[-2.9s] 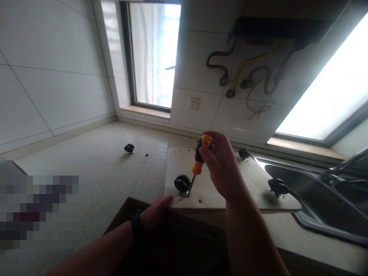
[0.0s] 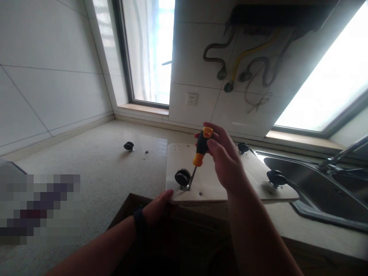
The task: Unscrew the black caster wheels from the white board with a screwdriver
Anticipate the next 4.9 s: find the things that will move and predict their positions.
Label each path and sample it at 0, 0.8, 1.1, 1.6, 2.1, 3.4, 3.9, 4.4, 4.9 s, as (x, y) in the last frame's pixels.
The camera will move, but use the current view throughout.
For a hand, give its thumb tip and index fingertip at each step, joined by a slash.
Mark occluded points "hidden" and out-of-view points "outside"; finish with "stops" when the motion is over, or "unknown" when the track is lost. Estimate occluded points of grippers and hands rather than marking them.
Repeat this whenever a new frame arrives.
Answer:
orange and black screwdriver: (199, 158) (199, 156) (208, 154) (229, 163) (223, 166) (266, 182) (265, 185) (235, 165) (208, 158)
small dark screw: (189, 189) (189, 188) (189, 187) (191, 192) (185, 193) (144, 154) (146, 153) hidden hidden
right hand: (204, 145)/(204, 127) (202, 143)/(206, 124) (216, 139)/(222, 121) (250, 147)/(251, 141) (246, 152)/(247, 145) (290, 173)/(298, 166) (286, 176)/(297, 166) (247, 158)/(269, 147) (211, 152)/(226, 134)

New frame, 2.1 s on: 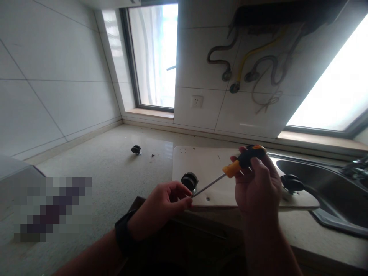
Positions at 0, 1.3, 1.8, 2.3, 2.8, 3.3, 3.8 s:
orange and black screwdriver: (231, 170) (279, 188) (279, 192) (244, 169) (215, 162) (204, 158) (204, 159)
small dark screw: (191, 198) (150, 157) (153, 156) hidden hidden hidden hidden
left hand: (194, 201)/(192, 197) (152, 158)/(149, 157) (152, 156)/(150, 159) (184, 164)/(185, 164) (193, 189)/(195, 177) (187, 183)/(189, 172) (186, 183)/(188, 172)
right hand: (255, 156)/(256, 148) (307, 178)/(316, 171) (302, 182)/(315, 171) (257, 162)/(280, 151) (217, 156)/(233, 137) (206, 153)/(219, 135) (202, 151)/(219, 137)

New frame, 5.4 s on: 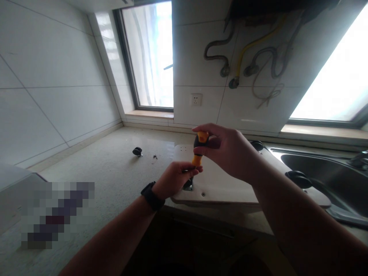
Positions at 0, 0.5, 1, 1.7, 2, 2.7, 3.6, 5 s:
left hand: (201, 172)/(204, 168) (203, 172)/(203, 170) (203, 171)/(198, 171) (192, 183)/(192, 171) (190, 182)/(194, 171) (185, 178)/(195, 172) (194, 184)/(187, 173) (194, 197)/(191, 178)
right hand: (193, 150)/(191, 131) (189, 148)/(204, 134) (189, 145)/(190, 127) (192, 143)/(197, 131) (196, 141)/(199, 130) (201, 141)/(205, 129) stops

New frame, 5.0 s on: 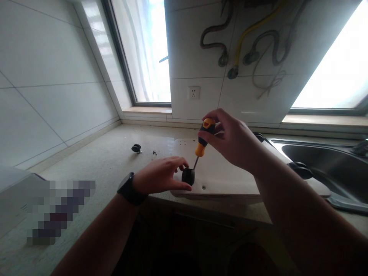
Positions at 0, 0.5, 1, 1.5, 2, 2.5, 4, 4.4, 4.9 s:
orange and black screwdriver: (200, 150) (199, 149) (195, 148) (189, 142) (185, 136) (185, 134) (184, 132) stops
white board: (239, 170) (239, 170) (237, 170) (236, 167) (227, 163) stops
black caster wheel: (188, 176) (184, 173) (179, 155) stops
left hand: (192, 191)/(189, 172) (177, 179)/(193, 167) (174, 180)/(178, 181) (175, 162)/(176, 169) (169, 142)/(172, 141) (190, 146)/(189, 146) (190, 144)/(185, 148) (191, 146)/(187, 146) (188, 145)/(190, 146)
right hand: (197, 134)/(203, 122) (200, 137)/(200, 121) (196, 137)/(195, 121) (188, 134)/(189, 118) (179, 128)/(188, 113) (178, 126)/(188, 112) (179, 119)/(181, 114) (175, 124)/(186, 113) (181, 120)/(177, 110)

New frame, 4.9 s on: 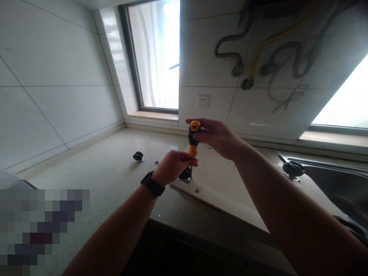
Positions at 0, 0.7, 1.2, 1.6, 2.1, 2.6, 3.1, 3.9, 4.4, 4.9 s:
left hand: (197, 163)/(199, 164) (202, 162)/(199, 163) (200, 162)/(199, 162) (201, 164)/(192, 163) (200, 166)/(203, 163) (198, 166)/(196, 166) (200, 167)/(190, 167) (200, 166)/(195, 167) stops
right hand: (194, 136)/(188, 123) (195, 136)/(197, 123) (193, 135)/(201, 123) (192, 135)/(191, 128) (200, 140)/(190, 131) (191, 137)/(190, 128) (193, 139)/(190, 131) (192, 137)/(186, 128) (188, 137)/(188, 130) (191, 133)/(193, 131)

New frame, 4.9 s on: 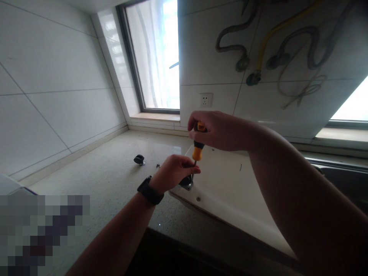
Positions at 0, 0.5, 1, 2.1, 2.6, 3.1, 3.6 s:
left hand: (202, 171)/(197, 173) (200, 172)/(202, 169) (200, 171)/(193, 172) (187, 158)/(192, 159) (182, 171)/(185, 163) (187, 189)/(190, 179) (187, 189)/(190, 179)
right hand: (190, 136)/(192, 134) (189, 138)/(193, 130) (183, 134)/(190, 130) (186, 134)/(184, 133) (196, 137)/(186, 130) (191, 132)/(185, 128) (197, 143)/(184, 134)

